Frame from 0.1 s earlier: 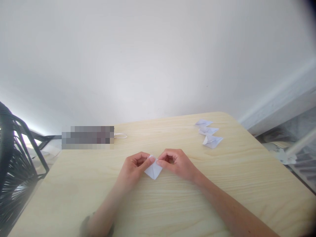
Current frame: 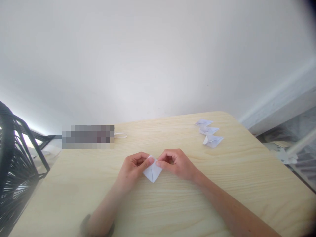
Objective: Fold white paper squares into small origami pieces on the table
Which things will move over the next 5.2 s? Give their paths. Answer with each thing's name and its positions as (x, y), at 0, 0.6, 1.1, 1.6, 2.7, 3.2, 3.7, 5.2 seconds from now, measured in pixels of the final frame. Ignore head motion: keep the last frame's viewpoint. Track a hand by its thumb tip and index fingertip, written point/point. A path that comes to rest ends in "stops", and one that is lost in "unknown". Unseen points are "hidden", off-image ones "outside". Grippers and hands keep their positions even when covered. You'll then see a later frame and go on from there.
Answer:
white origami paper boat: (153, 170) (158, 169) (149, 155) (151, 157) (154, 156) (155, 155) (155, 154) (151, 158)
left hand: (154, 160)/(155, 162) (155, 162)/(159, 162) (151, 155)/(151, 153) (152, 159)/(153, 156) (149, 162)/(153, 158) (149, 162)/(152, 159) (150, 158)/(153, 155) (153, 161)/(157, 157)
right hand: (159, 164)/(159, 165) (160, 156)/(160, 161) (158, 159)/(157, 161) (157, 162)/(158, 164) (164, 161)/(159, 158) (162, 160)/(159, 159) (163, 153)/(158, 152) (159, 158)/(162, 158)

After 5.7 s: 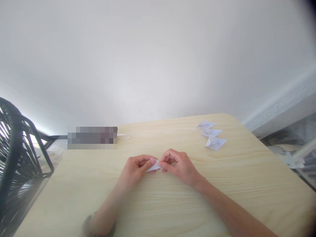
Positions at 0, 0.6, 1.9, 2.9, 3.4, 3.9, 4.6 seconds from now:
white origami paper boat: (155, 166) (156, 159) (155, 166) (161, 164) (159, 165) (157, 162) (157, 162)
left hand: (155, 162)/(159, 160) (156, 164)/(161, 165) (156, 161)/(160, 170) (157, 162)/(160, 159) (159, 161)/(165, 159) (158, 162)/(158, 158) (155, 159)/(158, 156)
right hand: (160, 165)/(162, 164) (164, 158)/(165, 157) (160, 163)/(160, 160) (161, 166)/(160, 163) (160, 167)/(162, 169) (165, 164)/(161, 160) (163, 158)/(163, 162)

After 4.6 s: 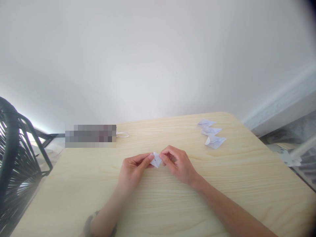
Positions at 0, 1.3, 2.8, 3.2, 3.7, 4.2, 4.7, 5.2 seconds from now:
white origami paper boat: (156, 160) (157, 163) (160, 164) (158, 160) (156, 161) (157, 168) (155, 162) (154, 153)
left hand: (154, 157)/(157, 154) (157, 159)/(159, 160) (160, 165)/(164, 169) (158, 161)/(162, 165) (161, 169)/(160, 168) (157, 159)/(157, 162) (151, 155)/(152, 156) (143, 150)/(146, 149)
right hand: (162, 156)/(161, 160) (161, 159)/(161, 163) (161, 156)/(161, 163) (162, 154)/(160, 159) (161, 156)/(160, 162) (161, 161)/(159, 164) (163, 158)/(162, 159) (168, 151)/(162, 150)

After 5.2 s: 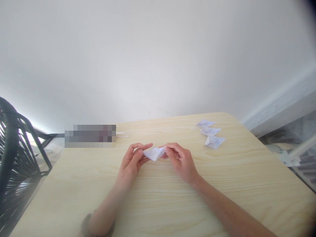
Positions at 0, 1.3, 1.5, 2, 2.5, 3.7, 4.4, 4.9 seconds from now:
white origami paper boat: (154, 153) (156, 154) (156, 157) (155, 156) (158, 156) (155, 160) (156, 159) (154, 156)
left hand: (143, 150)/(146, 149) (152, 161)/(154, 158) (153, 162)/(156, 159) (154, 160)/(153, 155) (154, 164)/(160, 160) (151, 160)/(154, 156) (149, 161)/(152, 158) (146, 158)/(150, 153)
right hand: (167, 151)/(162, 150) (165, 155)/(161, 152) (161, 160)/(162, 157) (162, 155)/(167, 155) (163, 153)/(161, 151) (161, 158)/(159, 160) (164, 158)/(162, 161) (167, 157)/(159, 156)

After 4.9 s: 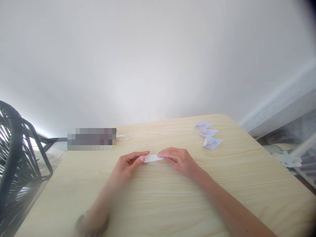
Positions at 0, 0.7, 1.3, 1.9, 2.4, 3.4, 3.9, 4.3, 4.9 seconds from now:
white origami paper boat: (153, 158) (155, 161) (154, 161) (153, 160) (156, 160) (157, 164) (157, 163) (155, 159) (153, 157)
left hand: (146, 160)/(149, 155) (150, 164)/(155, 160) (149, 164)/(152, 156) (147, 164)/(151, 166) (148, 168)/(156, 166) (155, 165)/(157, 162) (155, 165)/(156, 162) (153, 163)/(154, 158) (144, 161)/(144, 158)
right hand: (166, 158)/(158, 158) (161, 162)/(157, 160) (160, 161)/(158, 157) (162, 161)/(158, 160) (161, 160)/(158, 158) (159, 165)/(156, 163) (160, 165)/(156, 162) (162, 161)/(160, 156) (166, 156)/(163, 157)

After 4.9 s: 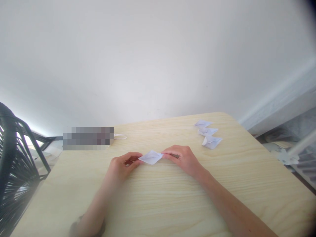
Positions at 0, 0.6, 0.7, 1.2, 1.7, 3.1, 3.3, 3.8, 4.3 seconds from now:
white origami paper boat: (151, 157) (152, 159) (152, 160) (151, 156) (152, 155) (220, 152) stops
left hand: (142, 161)/(143, 157) (143, 162)/(146, 162) (143, 162)/(146, 162) (143, 161)/(144, 159) (143, 161)/(144, 161) (153, 165)/(156, 163) (149, 163)/(151, 158) (127, 156)/(130, 154) (97, 153)/(90, 141)
right hand: (165, 156)/(161, 156) (160, 156)/(161, 159) (160, 156)/(161, 159) (163, 153)/(161, 153) (165, 152)/(162, 151) (222, 157)/(220, 148) (175, 173)/(168, 164) (155, 163)/(152, 157) (146, 159)/(142, 156)

